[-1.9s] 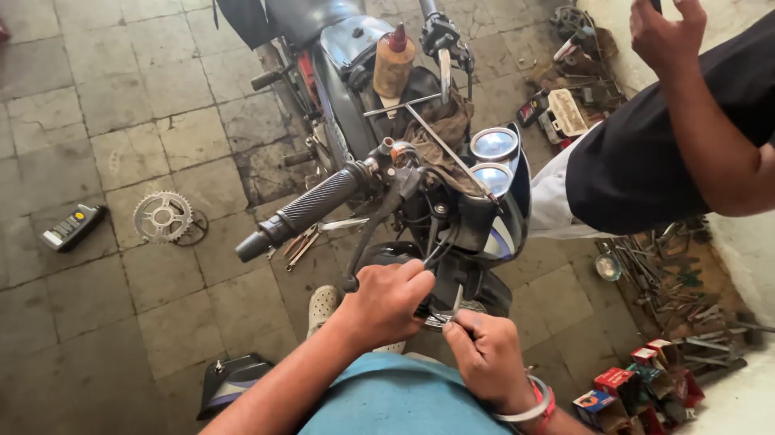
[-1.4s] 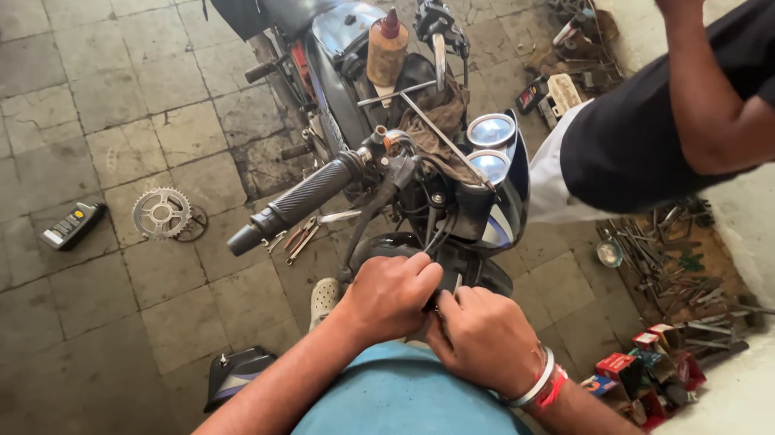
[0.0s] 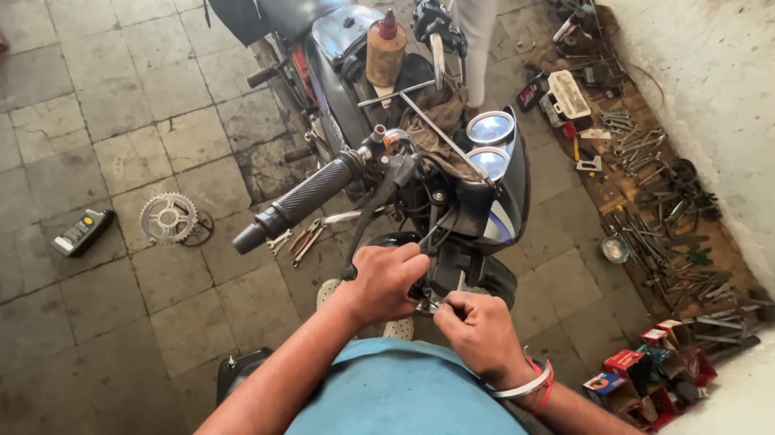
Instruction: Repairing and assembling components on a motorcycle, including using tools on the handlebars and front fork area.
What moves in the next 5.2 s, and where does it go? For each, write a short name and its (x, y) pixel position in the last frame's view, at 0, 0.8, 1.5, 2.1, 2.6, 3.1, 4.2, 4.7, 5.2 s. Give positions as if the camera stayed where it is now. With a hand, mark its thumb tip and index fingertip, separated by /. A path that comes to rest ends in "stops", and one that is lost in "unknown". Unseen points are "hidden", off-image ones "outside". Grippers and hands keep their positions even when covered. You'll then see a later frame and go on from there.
black switch housing with cable: (423, 296) (436, 279) (410, 240) (410, 237) (408, 240) (408, 240) (408, 240) (406, 239) (403, 234)
thin metal hand tool: (459, 286) (439, 276) (420, 267) (419, 262) (424, 259) (421, 261) (421, 267) (421, 264) (419, 258)
left hand: (414, 293)/(412, 275) (429, 276)/(427, 263) (404, 249)/(398, 230) (409, 247)/(400, 229) (409, 250)/(399, 232) (408, 255)/(398, 235) (400, 250)/(395, 231) (402, 251)/(393, 233) (395, 247)/(393, 228)
right hand: (441, 309)/(449, 318) (435, 295)/(454, 291) (429, 273)/(426, 292) (424, 267)/(427, 290) (425, 271)/(432, 285) (420, 271)/(427, 284) (426, 275)/(428, 291) (423, 272)/(427, 287) (420, 267)/(426, 278)

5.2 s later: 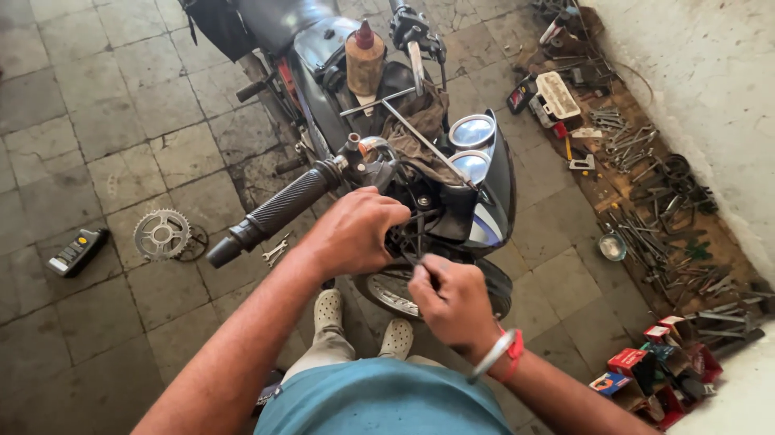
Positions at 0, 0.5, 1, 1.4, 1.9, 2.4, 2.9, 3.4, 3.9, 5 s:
left hand: (391, 254)/(388, 235) (390, 256)/(384, 237) (391, 260)/(383, 238) (385, 256)/(383, 239) (388, 259)/(382, 240) (388, 257)/(384, 239) (393, 258)/(383, 238) (407, 256)/(388, 232) (393, 260)/(391, 240) (399, 258)/(395, 231)
right hand: (416, 272)/(422, 283) (405, 270)/(414, 277) (397, 269)/(407, 274) (403, 273)/(415, 279) (395, 264)/(405, 270) (398, 270)/(411, 274) (399, 263)/(414, 264) (421, 267)/(429, 290) (435, 139)/(437, 163) (424, 154)/(443, 147)

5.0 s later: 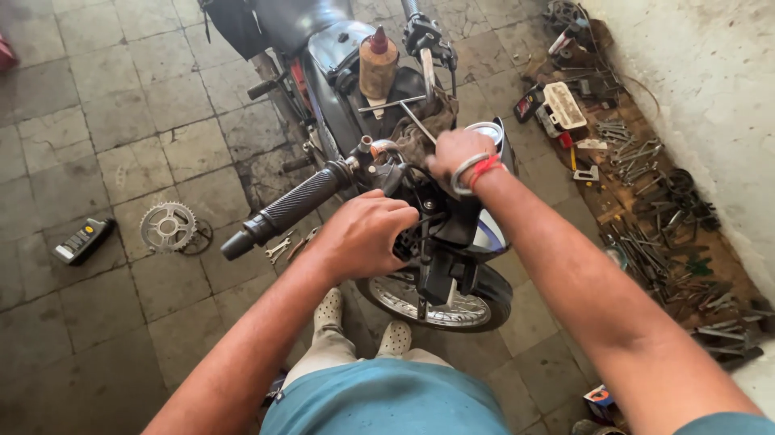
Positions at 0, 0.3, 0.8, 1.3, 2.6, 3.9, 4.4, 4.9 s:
oil squeeze bottle with red nozzle: (378, 69) (378, 69) (378, 69) (378, 69) (378, 69) (378, 69) (362, 60) (382, 34)
black switch housing with cable: (407, 243) (374, 264) (316, 300) (316, 300) hidden hidden hidden hidden
metal T-handle wrench: (430, 135) (434, 142) (432, 144) (427, 150) (418, 181) (388, 162) stops
motorcycle handlebar with black grips: (377, 149) (377, 149) (364, 147) (349, 139) (339, 152) (328, 108) (334, 112) (335, 111)
left hand: (401, 262)/(399, 235) (370, 229)/(326, 176) (264, 171)/(238, 202) (237, 126)/(226, 150) (270, 74)/(253, 93) (275, 74)/(301, 51) (282, 77)/(294, 56) (283, 76)/(289, 55)
right hand: (430, 161)/(449, 155) (444, 163)/(450, 158) (443, 171)/(450, 163) (444, 184)/(453, 175) (427, 212)/(438, 209) (362, 108)/(399, 105) (344, 76)/(387, 57) (379, 28)/(411, 31)

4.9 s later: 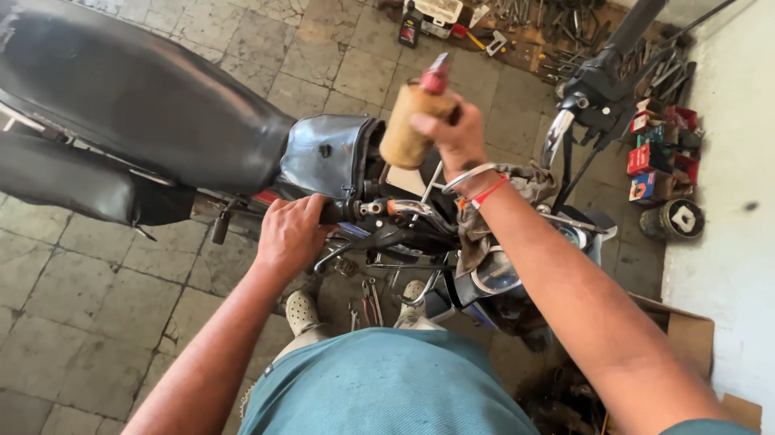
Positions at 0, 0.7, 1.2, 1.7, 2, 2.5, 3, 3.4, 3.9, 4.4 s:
oil squeeze bottle with red nozzle: (415, 121) (378, 168) stops
left hand: (334, 226)/(323, 206) (330, 228)/(322, 203) (331, 227)/(322, 203) (318, 229)/(321, 200) (318, 226)/(320, 197) (316, 221)/(317, 202) (317, 226)/(322, 208) (331, 232)/(323, 205) (333, 225)/(325, 205) (341, 222)/(330, 201)
right hand: (418, 120)/(419, 93) (377, 167)/(359, 155) (371, 167)/(355, 158) (374, 170)/(358, 161) (373, 172)/(358, 162) stops

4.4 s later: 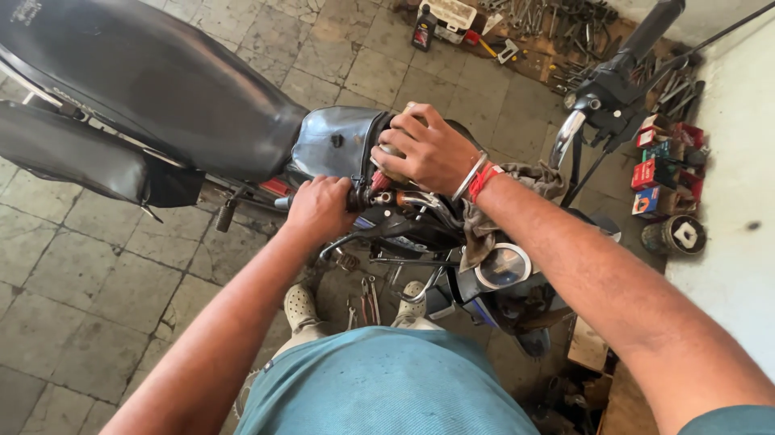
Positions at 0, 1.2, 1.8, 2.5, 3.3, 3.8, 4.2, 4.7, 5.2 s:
oil squeeze bottle with red nozzle: (390, 157) (453, 147) (519, 226) (515, 236) stops
left hand: (351, 213)/(341, 192) (345, 216)/(343, 193) (332, 207)/(330, 194) (357, 214)/(349, 190) (332, 207)/(338, 187) (331, 207)/(336, 188) (333, 217)/(337, 196) (335, 213)/(339, 193) (341, 207)/(345, 189)
right hand: (387, 168)/(377, 151) (433, 158)/(455, 118) (485, 244)/(535, 202) (482, 257)/(528, 213) (485, 260)/(532, 217) (488, 262)/(535, 220) (485, 261)/(533, 218) stops

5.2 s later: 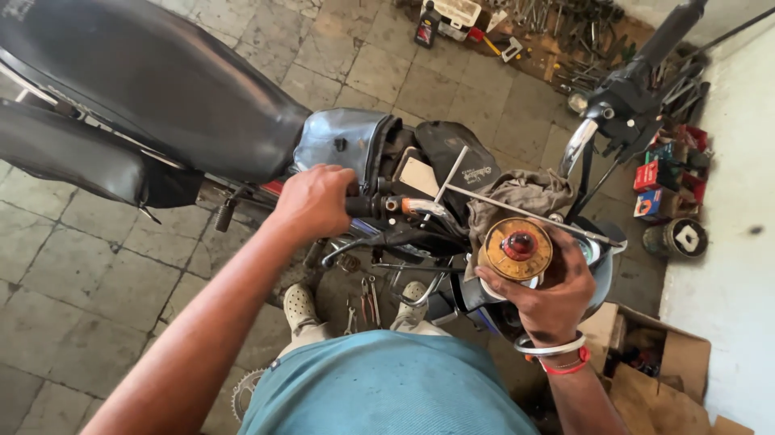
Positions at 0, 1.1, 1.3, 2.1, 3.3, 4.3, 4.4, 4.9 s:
left hand: (340, 211)/(344, 193) (352, 216)/(348, 198) (348, 221)/(350, 200) (356, 222)/(351, 202) (352, 213)/(350, 195) (354, 215)/(349, 197) (352, 220)/(348, 199) (345, 221)/(344, 199)

